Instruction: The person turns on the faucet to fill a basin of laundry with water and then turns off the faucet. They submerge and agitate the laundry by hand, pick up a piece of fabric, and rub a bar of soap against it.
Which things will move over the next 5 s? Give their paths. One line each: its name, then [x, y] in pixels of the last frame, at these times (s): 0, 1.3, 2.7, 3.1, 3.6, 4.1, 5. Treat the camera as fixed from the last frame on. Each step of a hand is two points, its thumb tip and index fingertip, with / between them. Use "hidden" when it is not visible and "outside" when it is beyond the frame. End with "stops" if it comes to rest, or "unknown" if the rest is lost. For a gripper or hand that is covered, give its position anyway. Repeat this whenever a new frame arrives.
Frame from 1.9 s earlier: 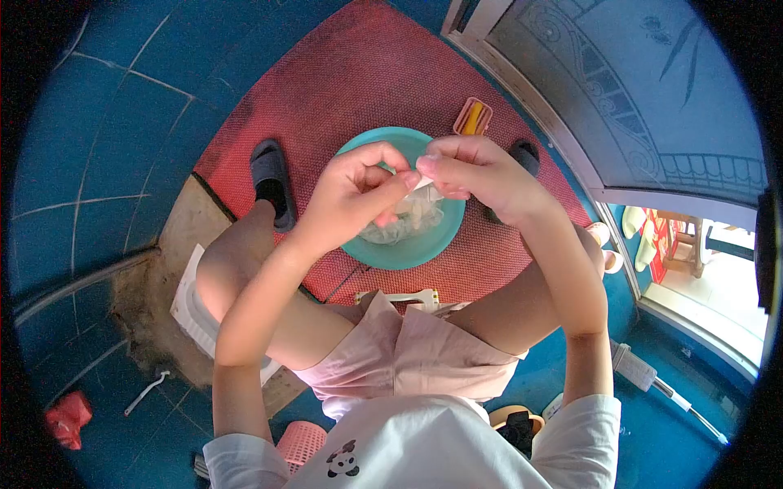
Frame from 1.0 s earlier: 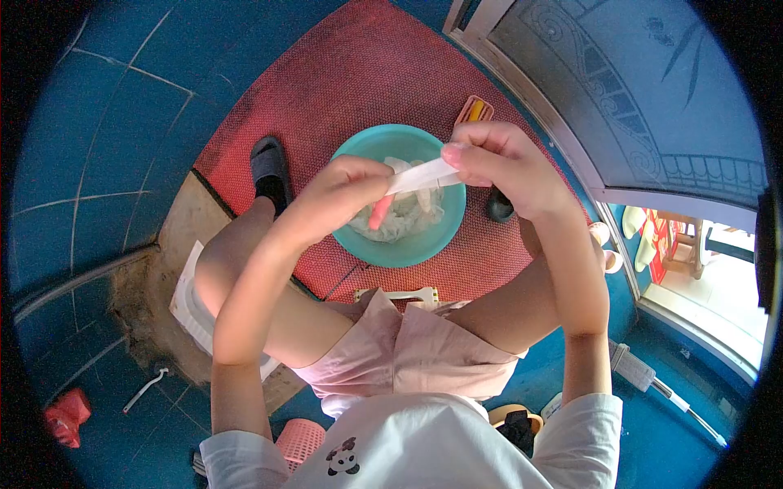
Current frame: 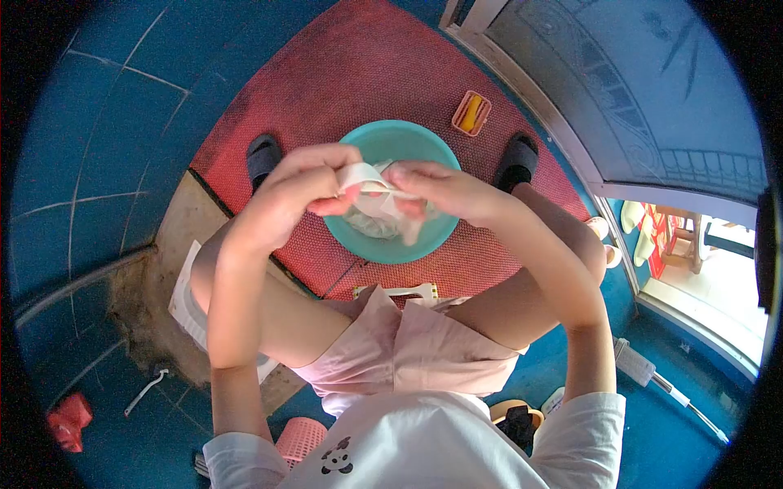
white garment with strap: [377, 196] [401, 176] [369, 143] [357, 126] [357, 104] [345, 113] [360, 170]
yellow-orange soap bar: [471, 112] [471, 112] [471, 112] [463, 82] [467, 91] [471, 84] [539, 9]
left hand: [344, 187]/[348, 201] [370, 200]/[375, 178] [360, 188]/[366, 152] [327, 149]/[337, 121] [342, 149]/[340, 114] [301, 142]/[314, 105] [339, 168]/[333, 166]
right hand: [389, 182]/[378, 190] [450, 126]/[453, 141] [486, 125]/[495, 120] [464, 116]/[475, 111] [473, 117]/[481, 124] [483, 114]/[478, 113] [517, 10]/[484, 7]

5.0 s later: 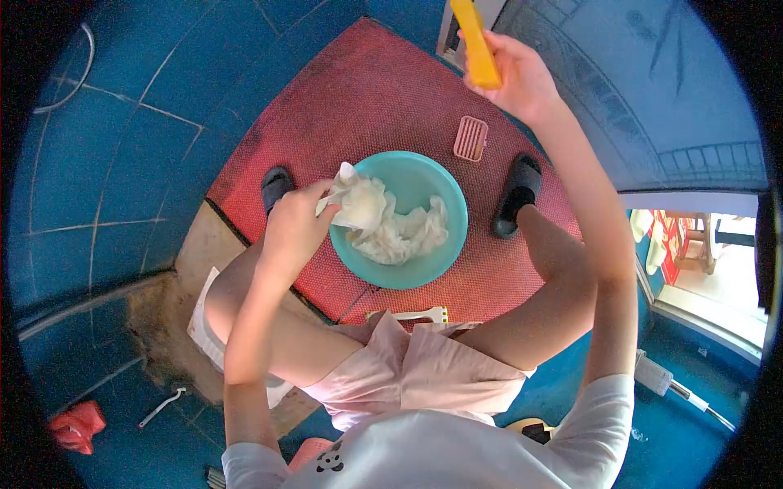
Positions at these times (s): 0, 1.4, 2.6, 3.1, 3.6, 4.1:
white garment with strap: [357, 203] [383, 207] [368, 216] [387, 206] [382, 222] [408, 257]
yellow-orange soap bar: [475, 43] [544, 156] [534, 170] [510, 201] [464, 208] [399, 228]
left hand: [338, 202]/[333, 200] [342, 190]/[374, 178] [346, 198]/[344, 250] [368, 195]/[422, 204] [348, 170]/[420, 169] [363, 172]/[448, 186]
right hand: [490, 34]/[461, 35] [560, 108]/[476, 103] [538, 114]/[467, 118] [495, 140]/[447, 141] [466, 177]/[483, 109] [405, 212]/[414, 183]

